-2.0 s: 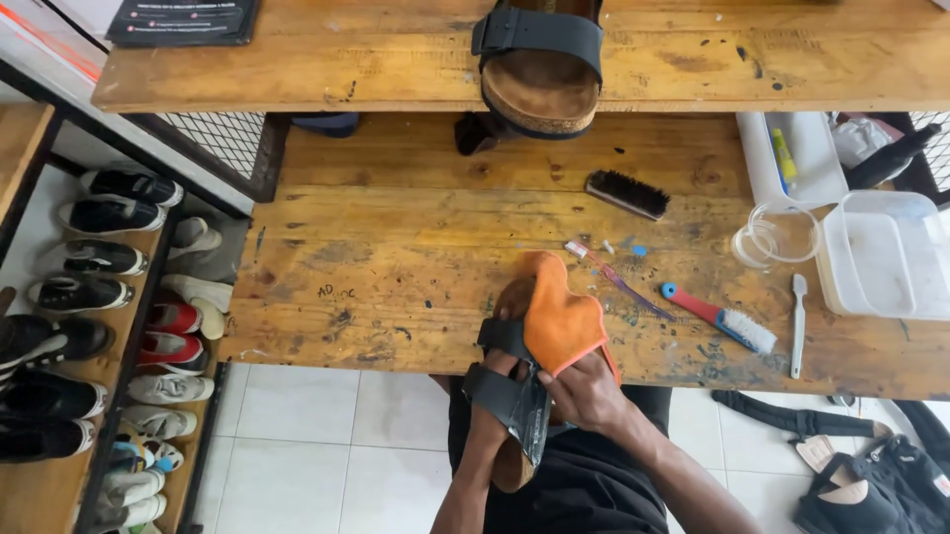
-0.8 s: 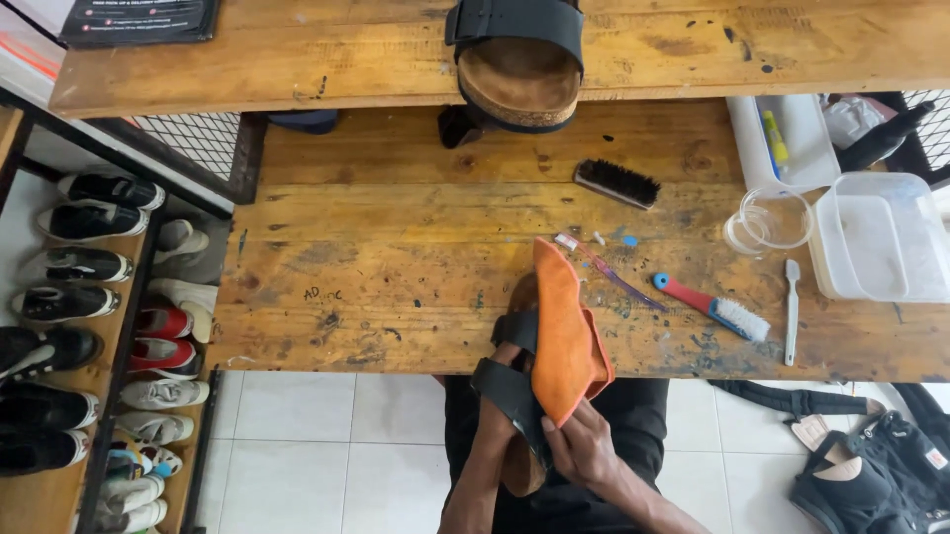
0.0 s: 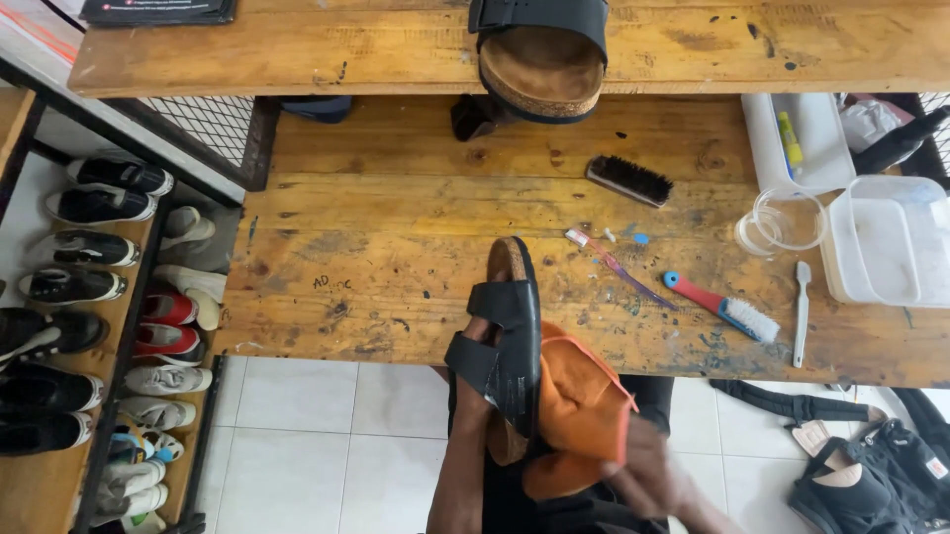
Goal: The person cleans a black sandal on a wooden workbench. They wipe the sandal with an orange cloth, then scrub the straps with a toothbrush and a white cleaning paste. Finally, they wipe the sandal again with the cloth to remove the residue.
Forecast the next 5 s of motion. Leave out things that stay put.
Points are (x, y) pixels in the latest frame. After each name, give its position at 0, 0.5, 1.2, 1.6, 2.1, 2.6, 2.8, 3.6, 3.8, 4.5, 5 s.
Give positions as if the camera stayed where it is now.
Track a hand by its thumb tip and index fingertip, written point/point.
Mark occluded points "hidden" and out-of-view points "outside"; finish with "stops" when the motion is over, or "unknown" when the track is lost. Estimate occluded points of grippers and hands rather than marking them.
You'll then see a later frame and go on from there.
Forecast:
black two-strap sandal: (506, 352) (532, 369) (522, 362) (541, 360) (555, 324) (559, 350) (543, 352) (521, 331) (509, 325) (525, 355) (524, 351)
orange cloth: (580, 408) (599, 317) (583, 387) (609, 373) (545, 372) (558, 428) (599, 425) (553, 375) (545, 411) (574, 364) (572, 337)
left hand: (504, 343)/(510, 353) (480, 334)/(491, 347) (493, 326)/(510, 343) (491, 328)/(514, 347) (527, 310)/(562, 339) (533, 311)/(577, 346) (526, 315)/(562, 337) (530, 305)/(551, 311) (531, 305)/(548, 307) (540, 341)/(551, 333) (545, 325)/(554, 313)
right hand: (602, 459)/(584, 450) (586, 336)/(587, 338) (568, 411)/(568, 378) (606, 387)/(598, 390) (566, 414)/(546, 432) (596, 461)/(580, 469) (646, 432)/(627, 431) (566, 421)/(539, 419) (559, 446)/(539, 448) (569, 401)/(572, 414) (568, 380)/(561, 375)

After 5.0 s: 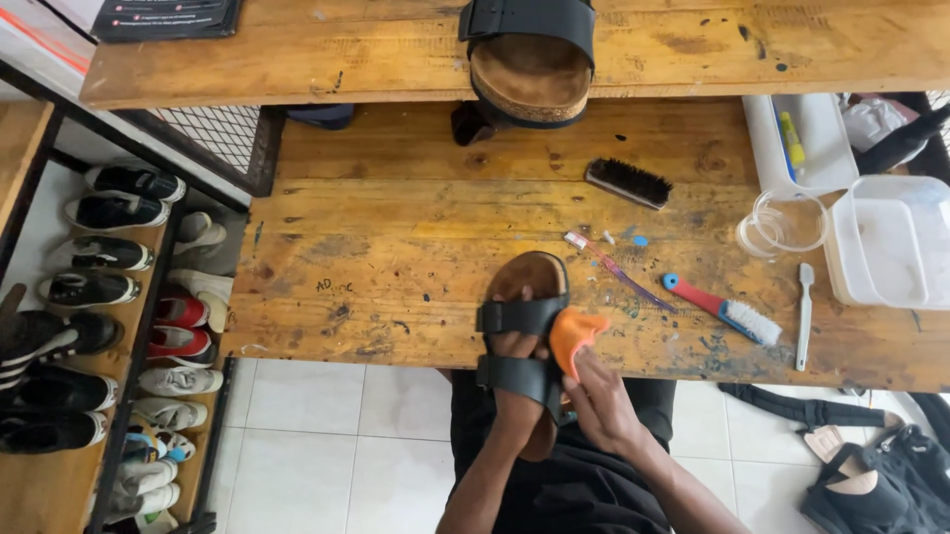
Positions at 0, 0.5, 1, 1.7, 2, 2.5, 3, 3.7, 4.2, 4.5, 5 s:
black two-strap sandal: (524, 350) (487, 305) (482, 304) (502, 305) (506, 303) (504, 303) (503, 302) (502, 299) (517, 316) stops
pink and purple toothbrush: (616, 270) (616, 270) (616, 270) (616, 264) (618, 262) (706, 248) (905, 233) (904, 245) (622, 310) (583, 276) (582, 285)
left hand: (545, 325)/(554, 312) (516, 303)/(515, 291) (503, 291)/(508, 256) (515, 288)/(523, 252) (477, 295)/(484, 263) (485, 298)/(494, 265) (491, 298)/(502, 264) (490, 311)/(505, 276) (488, 312)/(504, 278) (482, 319)/(495, 281) (482, 331)/(498, 292)
right hand: (570, 380)/(563, 375) (587, 288)/(577, 267) (564, 313)/(571, 279) (630, 294)/(622, 279) (638, 287)/(635, 280) (733, 290)/(728, 278) (923, 273)/(925, 250) (931, 282)/(925, 272) (649, 316)/(640, 311) (597, 281)/(596, 279) (596, 283)/(592, 287)

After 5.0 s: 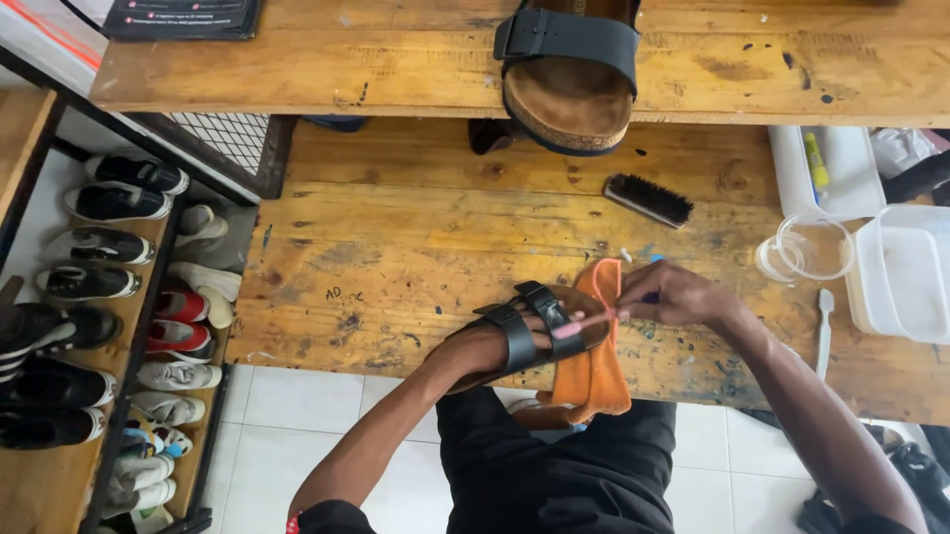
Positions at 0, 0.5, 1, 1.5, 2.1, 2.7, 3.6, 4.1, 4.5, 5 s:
pink and purple toothbrush: (603, 317) (592, 298) (612, 337) (604, 344) (606, 331) (600, 350) (611, 333) (607, 342) (611, 327) (595, 319)
left hand: (492, 349)/(509, 310) (514, 349)/(536, 306) (545, 350)/(572, 300) unknown
right hand: (614, 310)/(609, 313) (606, 313)/(599, 312) (618, 329)/(608, 325) (610, 342)/(605, 339) (615, 331)/(609, 329) (610, 342)/(608, 339) (619, 343)/(618, 340) (618, 341)/(620, 338) (615, 337)/(614, 336) (608, 317)/(607, 321)

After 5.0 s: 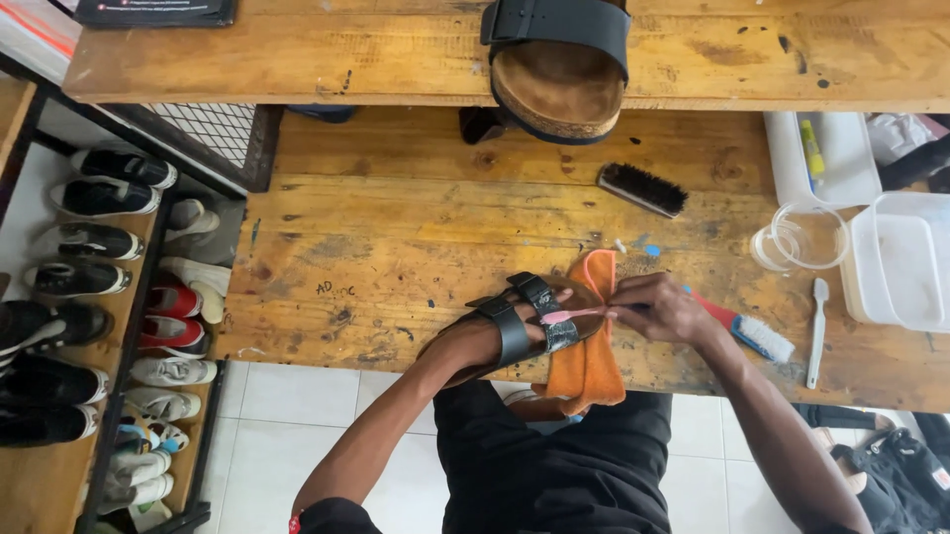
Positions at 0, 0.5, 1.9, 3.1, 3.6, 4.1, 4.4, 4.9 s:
pink and purple toothbrush: (592, 310) (590, 300) (601, 324) (589, 289) (583, 306) (598, 332) stops
right hand: (605, 308)/(604, 312) (604, 303)/(601, 306) (617, 322)/(613, 322) (604, 301)/(597, 302) (599, 302)/(592, 301) (607, 332)/(604, 327) stops

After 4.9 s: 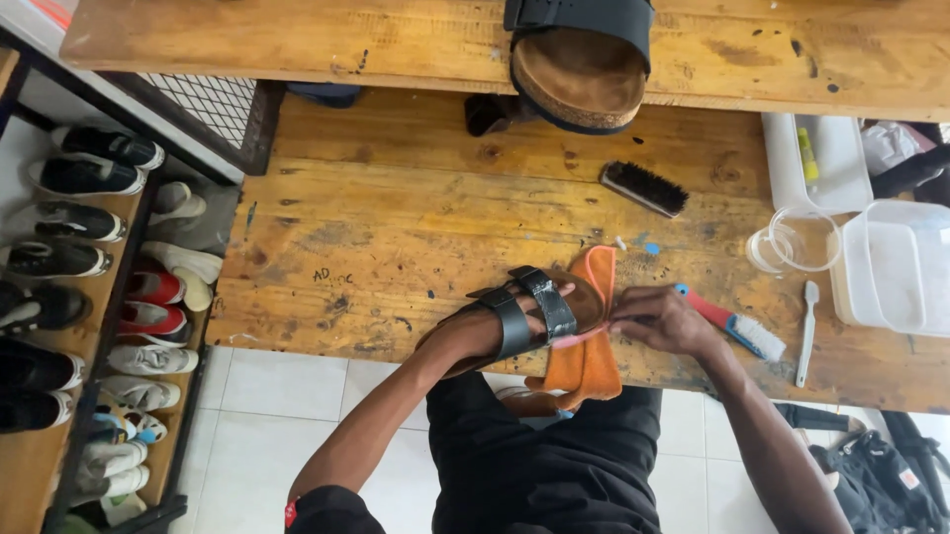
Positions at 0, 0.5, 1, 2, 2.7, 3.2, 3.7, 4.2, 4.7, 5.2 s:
pink and purple toothbrush: (598, 331) (598, 329) (599, 325) (596, 304) (581, 298) (588, 294) (597, 331) (845, 255) (903, 266) (916, 265)
right hand: (606, 332)/(602, 325) (608, 328)/(604, 324) (605, 326)/(603, 324) (606, 307)/(602, 311) (593, 299)/(589, 301) (601, 304)/(595, 306) (612, 330)/(608, 327) (850, 302)/(853, 291) (925, 292)/(927, 288) (941, 298)/(936, 306)

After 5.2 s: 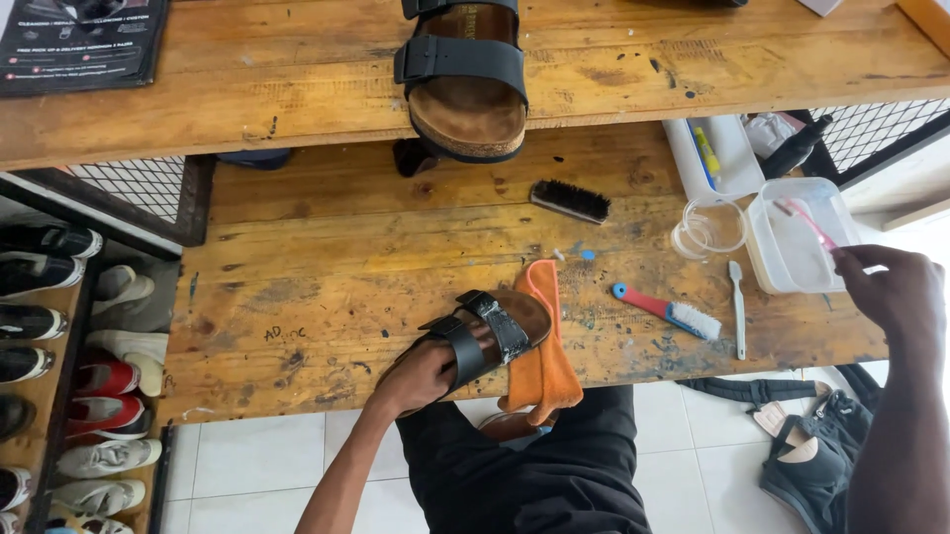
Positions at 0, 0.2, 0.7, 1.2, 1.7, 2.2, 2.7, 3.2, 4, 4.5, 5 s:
black two-strap sandal: (471, 344) (470, 342) (475, 343) (474, 342) (470, 343) (462, 342) (468, 343) (470, 341) (471, 344) (428, 319) (493, 344)
pink and purple toothbrush: (813, 227) (757, 241) (720, 236) (724, 241) (603, 304) (506, 321) (507, 332) (500, 318) (509, 323) (518, 363) (525, 373)
left hand: (460, 370)/(490, 343) (464, 367)/(492, 340) (464, 366)/(489, 340) (467, 364)/(491, 337) (475, 359)/(490, 331) (485, 357)/(488, 327) (482, 359)/(487, 335) (483, 365)/(487, 328) (488, 366)/(491, 336) (445, 338)/(421, 298) (489, 362)/(470, 320)
right hand: (838, 252)/(838, 260) (789, 262)/(788, 255) (756, 246)/(744, 248) (760, 251)/(758, 252) (631, 317)/(623, 306) (521, 327)/(508, 318) (521, 327)/(508, 323) (517, 328)/(506, 325) (528, 337)/(518, 332) (537, 390)/(531, 381) (531, 393)/(526, 390)

